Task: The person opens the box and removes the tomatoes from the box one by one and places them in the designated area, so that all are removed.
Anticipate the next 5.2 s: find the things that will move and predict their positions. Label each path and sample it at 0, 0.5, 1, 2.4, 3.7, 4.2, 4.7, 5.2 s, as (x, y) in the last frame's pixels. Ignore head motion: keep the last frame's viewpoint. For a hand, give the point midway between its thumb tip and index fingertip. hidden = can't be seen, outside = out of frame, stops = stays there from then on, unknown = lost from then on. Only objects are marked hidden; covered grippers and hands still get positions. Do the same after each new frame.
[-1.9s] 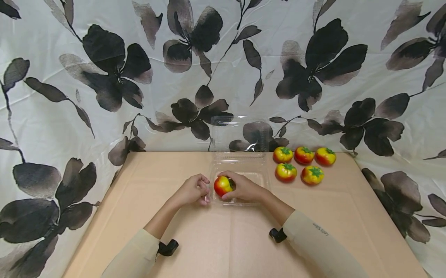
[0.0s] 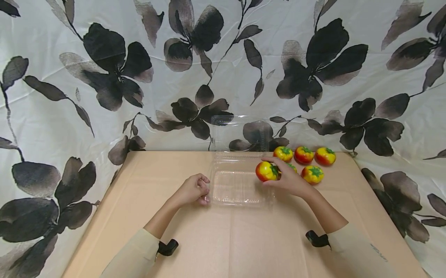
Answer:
red and yellow tomato: (268, 171) (286, 170) (307, 164) (340, 169) (337, 175) stops
right hand: (263, 171) (282, 170) (303, 163) (335, 168) (336, 174) stops

